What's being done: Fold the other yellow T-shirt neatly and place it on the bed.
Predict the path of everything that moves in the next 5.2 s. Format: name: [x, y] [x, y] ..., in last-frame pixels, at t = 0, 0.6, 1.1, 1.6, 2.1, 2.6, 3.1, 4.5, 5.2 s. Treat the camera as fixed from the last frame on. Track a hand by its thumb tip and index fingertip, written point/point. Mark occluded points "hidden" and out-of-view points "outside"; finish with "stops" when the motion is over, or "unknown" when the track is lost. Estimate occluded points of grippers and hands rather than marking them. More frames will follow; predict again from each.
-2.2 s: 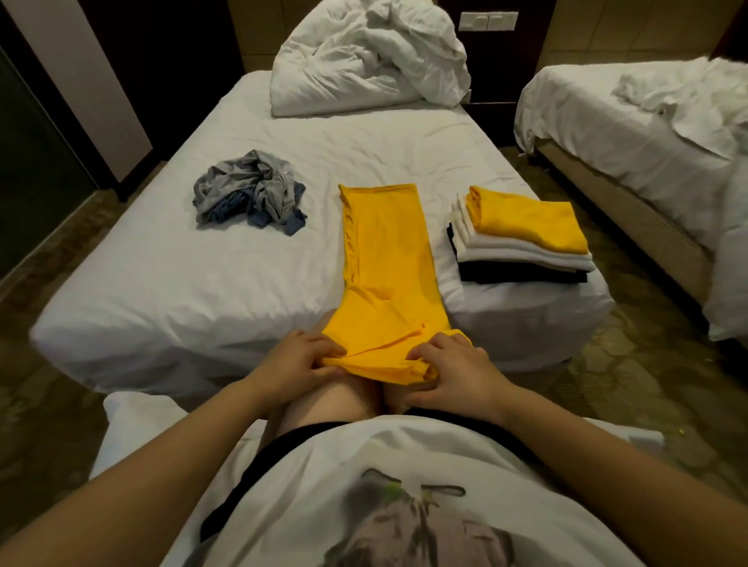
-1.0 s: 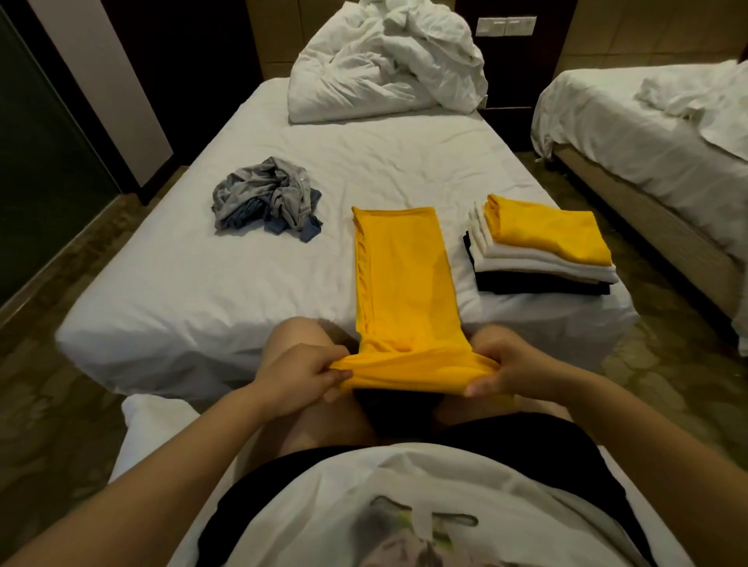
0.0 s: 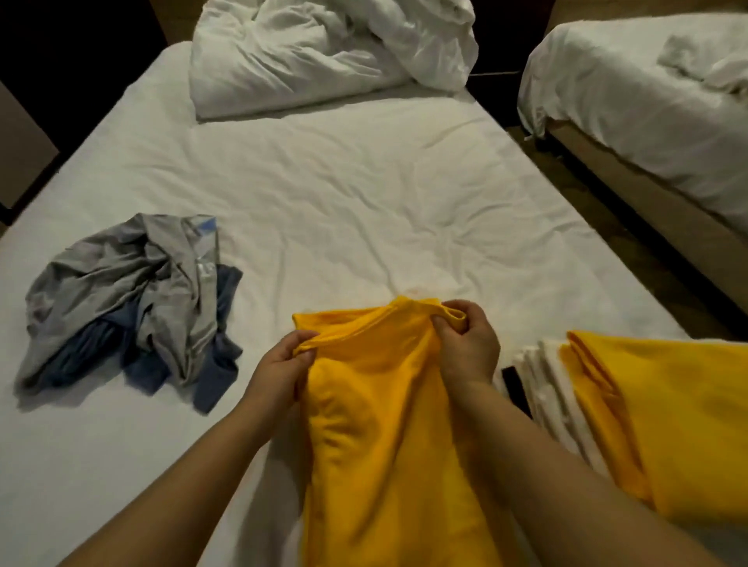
yellow T-shirt: [392, 438] [391, 417] [394, 412] [397, 418] [400, 426] [399, 440] [394, 448] outside outside
left hand: [312, 346]/[322, 333] [324, 327]/[332, 327] [348, 345]/[358, 340] [350, 353]/[379, 352] [315, 338]/[361, 338] [327, 356]/[356, 367] [384, 566]/[345, 498] outside outside
right hand: [436, 311]/[444, 303] [431, 307]/[445, 295] [438, 303]/[439, 303] [431, 299]/[426, 309] [436, 301]/[443, 313] [437, 333]/[450, 336] [479, 544]/[491, 486] outside outside

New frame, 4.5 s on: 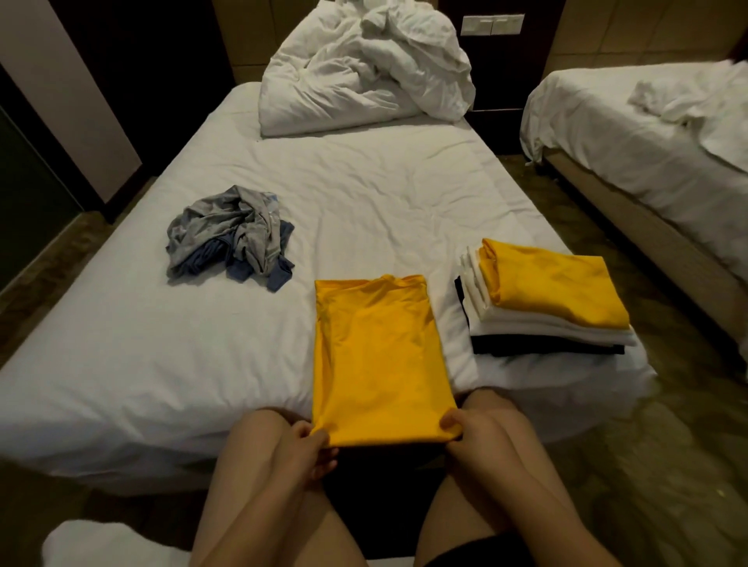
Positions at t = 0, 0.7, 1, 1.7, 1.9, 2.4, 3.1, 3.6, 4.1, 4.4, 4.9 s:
yellow T-shirt: [380, 362] [376, 355] [377, 348] [381, 345] [382, 347] [376, 337] [378, 361] [376, 357] [377, 325] [380, 306] [378, 311]
left hand: [324, 435]/[317, 436] [336, 417]/[340, 415] [360, 333]/[365, 333] [379, 288]/[378, 271] [385, 293]/[381, 264] [361, 337]/[338, 306] [343, 415]/[352, 402] [336, 431]/[333, 395] [318, 336]/[319, 334] [323, 287]/[324, 290] [323, 283]/[324, 301]
right hand: [449, 429]/[439, 422] [410, 402]/[409, 395] [395, 324]/[398, 313] [384, 285]/[392, 270] [388, 289]/[396, 260] [406, 348]/[432, 319] [432, 414]/[428, 394] [452, 425]/[426, 377] [442, 321]/[437, 329] [434, 268]/[437, 294] [429, 268]/[427, 291]

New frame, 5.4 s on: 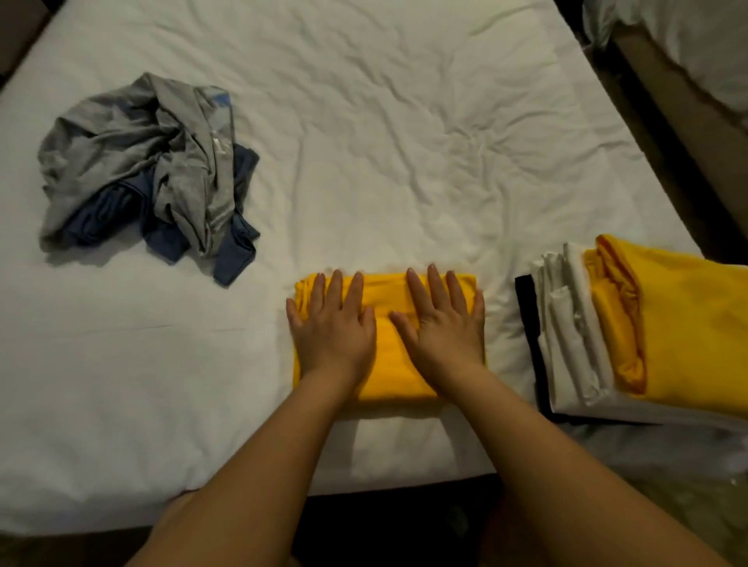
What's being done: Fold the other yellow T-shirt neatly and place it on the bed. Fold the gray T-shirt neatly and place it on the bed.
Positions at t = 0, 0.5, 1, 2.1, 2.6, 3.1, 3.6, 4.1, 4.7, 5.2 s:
yellow T-shirt: [386, 337] [389, 339] [474, 308] outside [654, 332] outside stops
gray printed T-shirt: [146, 143] [146, 143] [146, 143] [146, 143] [146, 143] [146, 143] [146, 143] [146, 143] [151, 159] [200, 173]
left hand: [368, 302]/[358, 268] [332, 313]/[302, 275] [404, 281]/[374, 204] outside [674, 300]/[637, 260] [714, 298]/[715, 195] [138, 295]/[145, 275] [136, 252]/[133, 236] [154, 221]/[156, 208] [253, 171]/[153, 54]
right hand: [397, 311]/[412, 266] [442, 317]/[463, 281] [557, 268]/[607, 175] outside [680, 306]/[664, 252] outside [270, 263]/[270, 201] [200, 236]/[212, 221] [238, 222]/[227, 237] [307, 66]/[304, 110]

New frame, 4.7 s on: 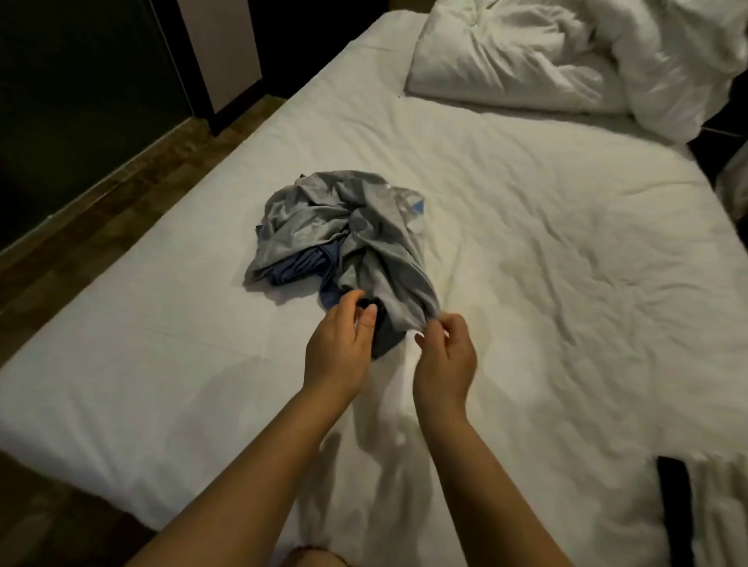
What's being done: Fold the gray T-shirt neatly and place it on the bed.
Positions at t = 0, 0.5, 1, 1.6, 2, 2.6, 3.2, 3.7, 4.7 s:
gray printed T-shirt: [351, 234] [422, 276] [521, 460] outside outside outside outside [712, 175] outside
left hand: [369, 301]/[364, 285] [600, 367]/[541, 257] unknown
right hand: [432, 322]/[424, 334] outside unknown

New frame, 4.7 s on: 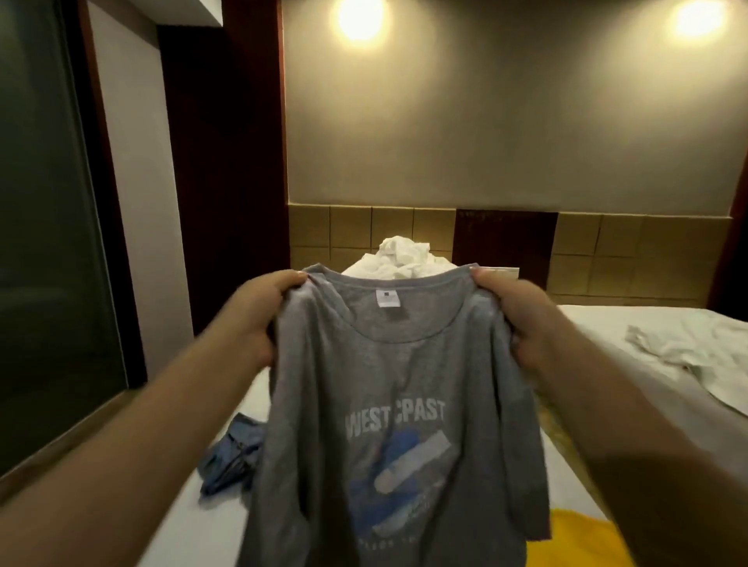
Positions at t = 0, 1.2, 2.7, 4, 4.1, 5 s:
gray printed T-shirt: [395, 433] [334, 498] [398, 404] [461, 410] [467, 409] [492, 458]
left hand: [318, 273]/[326, 288] [359, 336]/[368, 352] [358, 300]/[373, 313] [423, 365]/[424, 352] [434, 365]/[438, 352] [400, 402]/[408, 413]
right hand: [462, 270]/[454, 286] [349, 348]/[352, 329] [419, 197]/[434, 214] [459, 232]/[465, 247] [465, 237]/[473, 252] [544, 305]/[547, 320]

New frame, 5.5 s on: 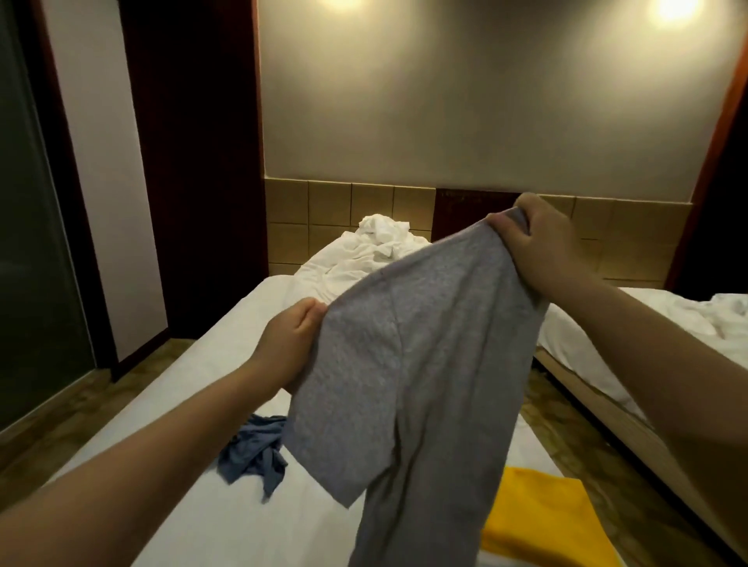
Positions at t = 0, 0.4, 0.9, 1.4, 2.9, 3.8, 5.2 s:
gray printed T-shirt: [427, 386] [417, 412] [420, 422] [418, 419] [389, 389] [357, 404] [371, 391]
left hand: [323, 296]/[335, 319] [370, 410]/[371, 375] [394, 444]/[397, 439] [357, 450]/[351, 463] [284, 270]/[268, 275] [279, 262]/[275, 275] [239, 236]/[226, 229]
right hand: [490, 212]/[505, 228] [463, 213]/[481, 224] [442, 206]/[461, 219] [451, 215]/[478, 230] [469, 213]/[479, 214] [476, 221]/[453, 218] [467, 193]/[474, 181]

